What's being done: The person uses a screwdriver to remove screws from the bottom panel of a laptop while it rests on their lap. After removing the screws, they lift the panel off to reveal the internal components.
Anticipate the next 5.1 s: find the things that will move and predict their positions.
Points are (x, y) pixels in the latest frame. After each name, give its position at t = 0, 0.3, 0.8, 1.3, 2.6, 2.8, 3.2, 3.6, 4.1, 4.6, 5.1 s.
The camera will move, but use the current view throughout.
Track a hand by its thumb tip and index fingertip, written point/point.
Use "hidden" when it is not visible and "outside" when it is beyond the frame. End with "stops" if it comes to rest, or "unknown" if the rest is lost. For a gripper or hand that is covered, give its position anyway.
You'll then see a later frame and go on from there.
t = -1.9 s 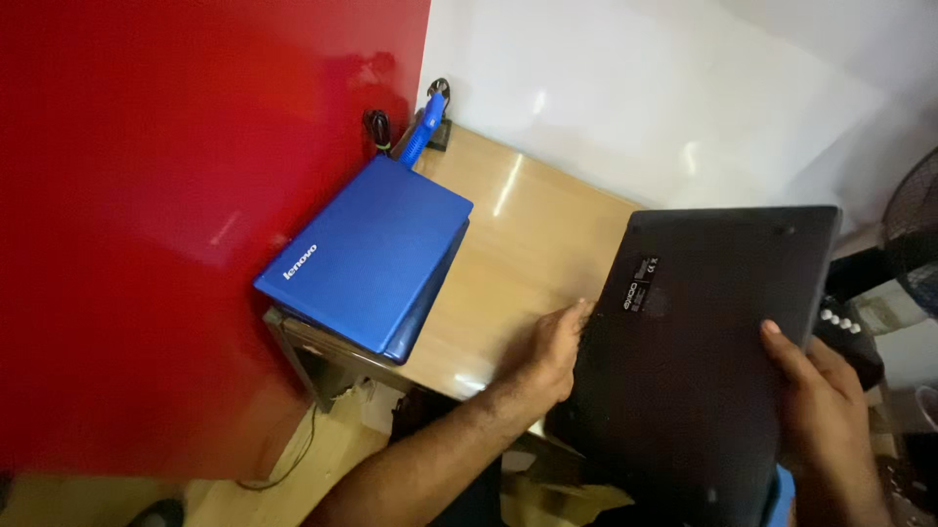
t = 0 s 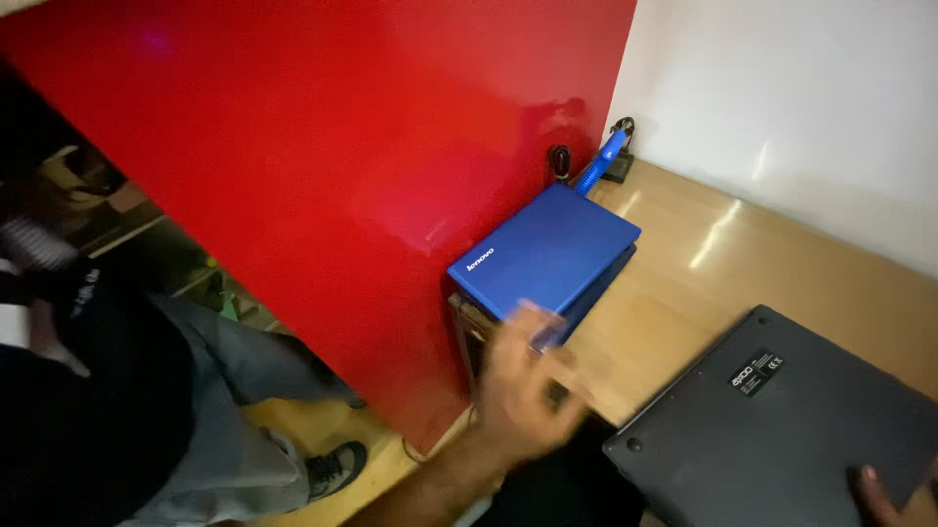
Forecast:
dark gray Axioo laptop: hidden (781, 473) (753, 497) (756, 489) (766, 496) (766, 514) (799, 523) (781, 495) (784, 501) (774, 498) (785, 501)
left hand: (596, 396)/(570, 370) outside/(685, 509) (600, 490)/(619, 433) (626, 432)/(622, 386) (625, 503)/(631, 446) (614, 491)/(625, 441) (635, 499)/(644, 453) outside/(736, 502) outside/(768, 492) outside/(800, 521) outside

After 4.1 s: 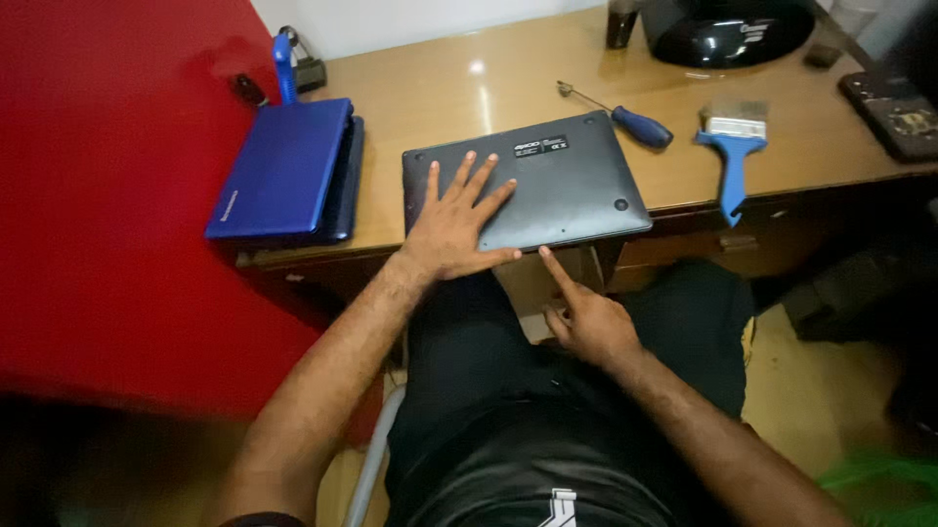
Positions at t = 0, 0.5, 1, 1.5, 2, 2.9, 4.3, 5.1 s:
dark gray Axioo laptop: (523, 187) (520, 192) (523, 187) (529, 185) (526, 181) (529, 179) (530, 163) (536, 188)
left hand: (525, 264)/(514, 191) (536, 259)/(542, 193) (539, 262)/(554, 199) (537, 262)/(567, 198) (536, 251)/(567, 202) (621, 247)/(638, 208) (708, 178)/(668, 163) (383, 197)/(385, 197)
right hand: (549, 318)/(544, 256) (548, 319)/(544, 255) (563, 296)/(560, 249) (565, 301)/(561, 252) (565, 303)/(560, 255) (554, 309)/(552, 283) (579, 211)/(588, 196) (612, 206)/(620, 219)

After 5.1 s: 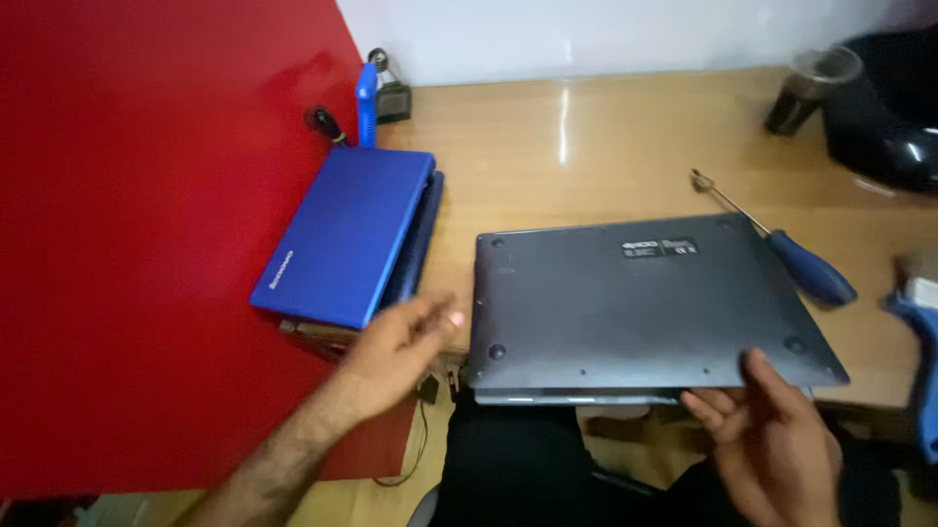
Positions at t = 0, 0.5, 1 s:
left hand: (459, 322)/(459, 301) (481, 274)/(491, 282) (488, 273)/(478, 285)
right hand: (747, 365)/(760, 392) (745, 384)/(753, 355) (756, 395)/(759, 384)

